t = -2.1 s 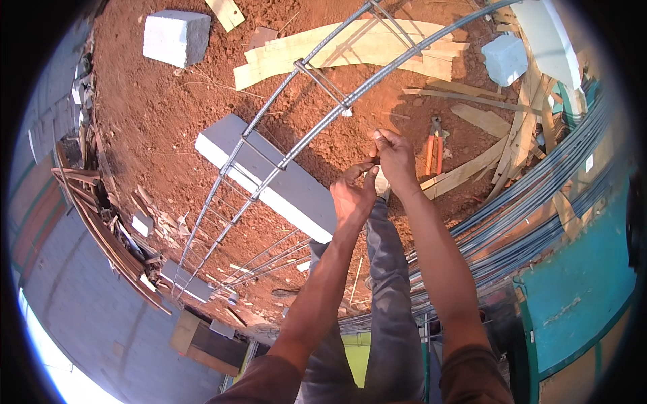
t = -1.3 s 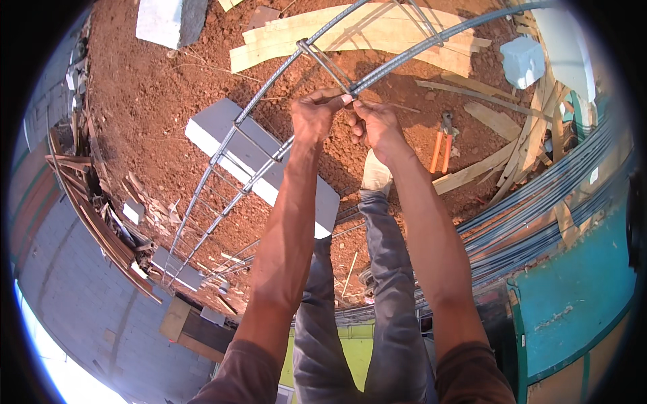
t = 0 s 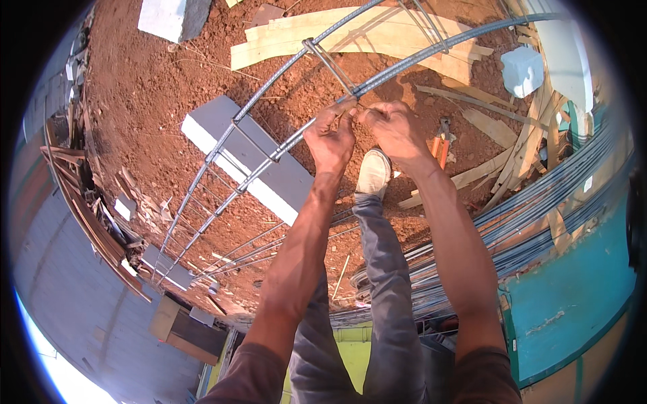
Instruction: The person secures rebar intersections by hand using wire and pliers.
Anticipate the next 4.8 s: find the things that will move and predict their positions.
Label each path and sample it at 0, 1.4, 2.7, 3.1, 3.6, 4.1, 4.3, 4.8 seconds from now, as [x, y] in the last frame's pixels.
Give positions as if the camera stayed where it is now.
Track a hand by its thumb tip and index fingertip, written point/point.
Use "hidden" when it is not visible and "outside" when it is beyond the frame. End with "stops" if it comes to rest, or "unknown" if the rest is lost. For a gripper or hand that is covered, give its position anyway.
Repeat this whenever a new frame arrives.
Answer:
thin tie wire: [357, 107] [360, 101] [358, 94] [358, 94] [363, 95] [362, 103] [365, 113] [355, 108]
left hand: [352, 111]/[353, 99] [357, 101]/[343, 87] [351, 105]/[334, 95] [358, 103]/[345, 96] [360, 101]/[348, 96] [356, 104]/[350, 103] [356, 109]/[357, 105] [354, 119]/[351, 115]
right hand: [368, 110]/[365, 119] [444, 111]/[453, 116] [374, 86]/[369, 84] [365, 76]/[365, 74] [394, 118]/[379, 93] [374, 131]/[377, 131] [382, 143]/[382, 150] [403, 215]/[403, 221]

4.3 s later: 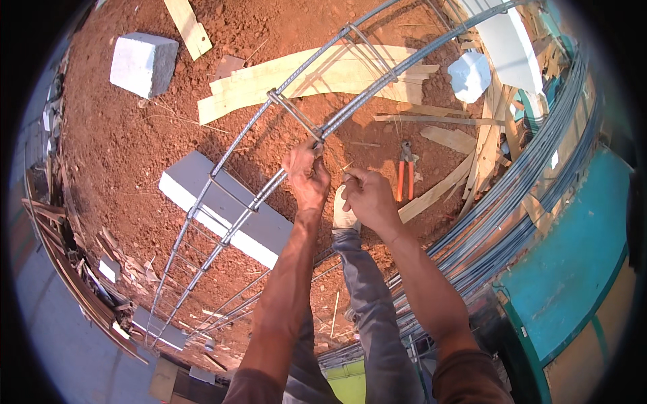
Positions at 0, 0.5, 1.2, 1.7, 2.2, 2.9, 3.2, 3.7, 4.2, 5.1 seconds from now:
orange-handled pliers: [406, 171] [406, 171] [409, 164] [523, 166] [373, 162] [359, 148] [371, 139] [380, 107] [379, 100] [366, 97]
thin tie wire: [328, 154] [318, 151] [316, 143] [316, 145] [322, 146] [316, 142] [324, 133] [319, 161] [320, 155] [310, 166]
left hand: [319, 151]/[319, 147] [319, 162]/[315, 158] [321, 149]/[324, 154] [322, 151]/[320, 151] [335, 161]/[326, 153] [314, 140]/[307, 138] [323, 104]/[317, 115] [328, 96]/[317, 106] [330, 97]/[313, 100] [313, 91]/[322, 115]
right hand: [348, 179]/[349, 186] [380, 242]/[382, 248] [400, 177]/[413, 172] [515, 163]/[522, 154] [388, 187]/[374, 180] [375, 177]/[369, 174] [384, 175]/[374, 165] [410, 161]/[372, 124] [401, 134]/[396, 114] [380, 123]/[359, 105]

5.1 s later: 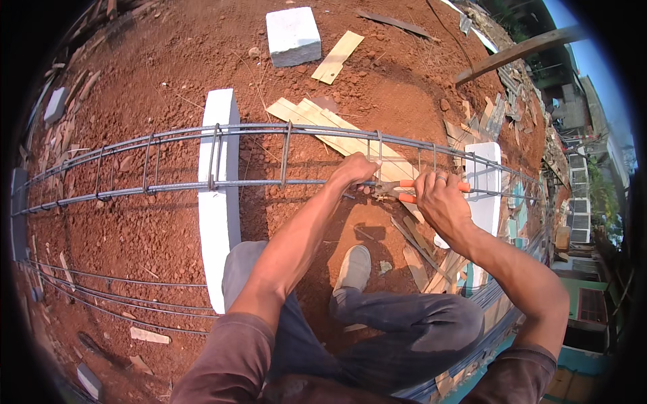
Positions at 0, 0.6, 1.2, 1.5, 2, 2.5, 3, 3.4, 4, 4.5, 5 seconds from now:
orange-handled pliers: [408, 190] [410, 184] [385, 228] [388, 227] [390, 218] [378, 219] [415, 266] stops
thin tie wire: hidden hidden hidden hidden hidden hidden hidden hidden hidden [513, 222] [462, 208]
left hand: [382, 162]/[367, 183] [383, 167]/[362, 176] [379, 167]/[359, 181] [382, 169]/[359, 174] [386, 203]/[369, 195] [392, 230]/[390, 237] [381, 196]/[387, 205] [379, 203]/[383, 211] [371, 196]/[374, 206] [503, 242]/[500, 254] [425, 184]/[412, 177]
right hand: [432, 194]/[432, 175] [427, 184]/[430, 177] [388, 233]/[380, 248] [387, 249]/[383, 250] [402, 239]/[409, 229] [382, 245]/[384, 256] [371, 345]/[369, 342] [347, 395]/[344, 394] [347, 379]/[344, 376] [514, 238]/[498, 222] [554, 237]/[551, 232]

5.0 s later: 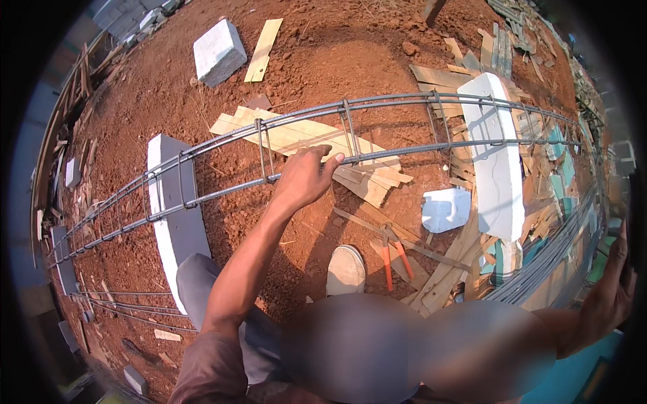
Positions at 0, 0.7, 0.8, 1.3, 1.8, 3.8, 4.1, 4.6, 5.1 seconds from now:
thin tie wire: [390, 181] [345, 177] [345, 182] [342, 174] [348, 168] [352, 162] [350, 163] [359, 166] [356, 160]
left hand: [342, 158]/[332, 153] [334, 148]/[329, 167] [335, 153]/[332, 171] [339, 158]/[341, 163] [345, 159]/[342, 161] [348, 158]/[337, 161] [344, 156]/[337, 154] [352, 166]/[349, 160] [355, 163]/[352, 162]
right hand: [587, 210]/[581, 198] [346, 197]/[344, 186] [349, 202]/[345, 193] [342, 185]/[332, 184] [349, 181]/[345, 180] [361, 174]/[361, 166] [359, 180]/[359, 184] [370, 182]/[375, 191] [387, 269]/[403, 255]

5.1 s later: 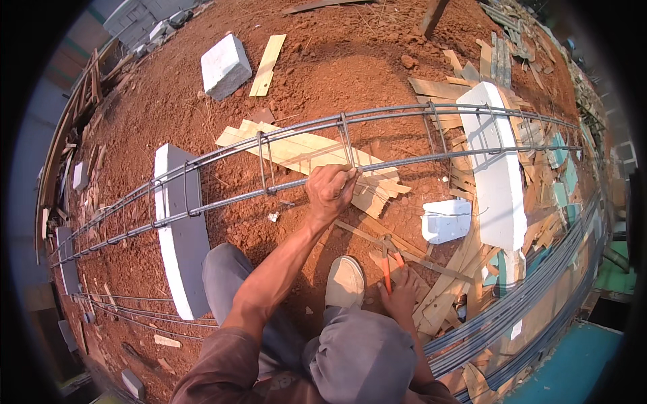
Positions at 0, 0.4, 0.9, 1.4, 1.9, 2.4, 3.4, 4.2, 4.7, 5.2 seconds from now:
orange-handled pliers: [391, 265] [398, 277] [418, 162] [395, 168] [398, 178] [393, 197] [396, 206] [388, 210] [398, 191] [375, 207]
left hand: [356, 173]/[352, 172] [360, 174]/[356, 174] [361, 174]/[357, 174] [360, 178]/[357, 174] [358, 178]/[355, 169] [356, 177]/[356, 171] [363, 155]/[350, 170] [356, 163]/[352, 168] [364, 155]/[352, 174] [360, 145]/[348, 173]
right hand: [390, 280]/[406, 266] [402, 295]/[410, 284] [458, 168]/[454, 149] [429, 173]/[425, 152] [436, 193]/[433, 181] [421, 235]/[422, 203] [409, 250]/[425, 234] [394, 239]/[395, 235] [431, 212]/[431, 182] [372, 224]/[380, 229]

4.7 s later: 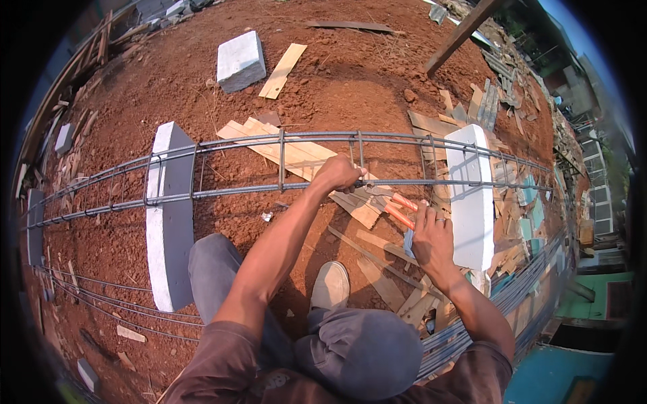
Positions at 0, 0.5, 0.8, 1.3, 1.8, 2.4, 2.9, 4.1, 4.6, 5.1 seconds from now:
orange-handled pliers: [395, 205] [366, 219] [353, 217] [369, 224] [396, 188] [379, 149] [393, 159] [386, 225] [352, 221] [364, 225]
thin tie wire: [363, 183] [355, 183] [346, 182] [361, 183] [358, 184] [366, 182] [367, 185] [365, 184] [353, 182] [361, 181]
left hand: [366, 171]/[351, 186] [364, 161]/[347, 185] [354, 157]/[336, 174] [354, 157]/[337, 179] [353, 193]/[349, 182] [357, 188]/[353, 182] [355, 185]/[354, 183] [352, 183]/[354, 183] [362, 166]/[346, 183] [362, 164]/[348, 180]
right hand: [419, 227]/[424, 201] [363, 233]/[368, 240] [348, 221]/[350, 224] [364, 245]/[360, 252] [420, 199]/[422, 184] [383, 130]/[380, 120] [411, 145]/[412, 138] [392, 246]/[391, 253] [347, 225]/[338, 239] [366, 245]/[354, 254]

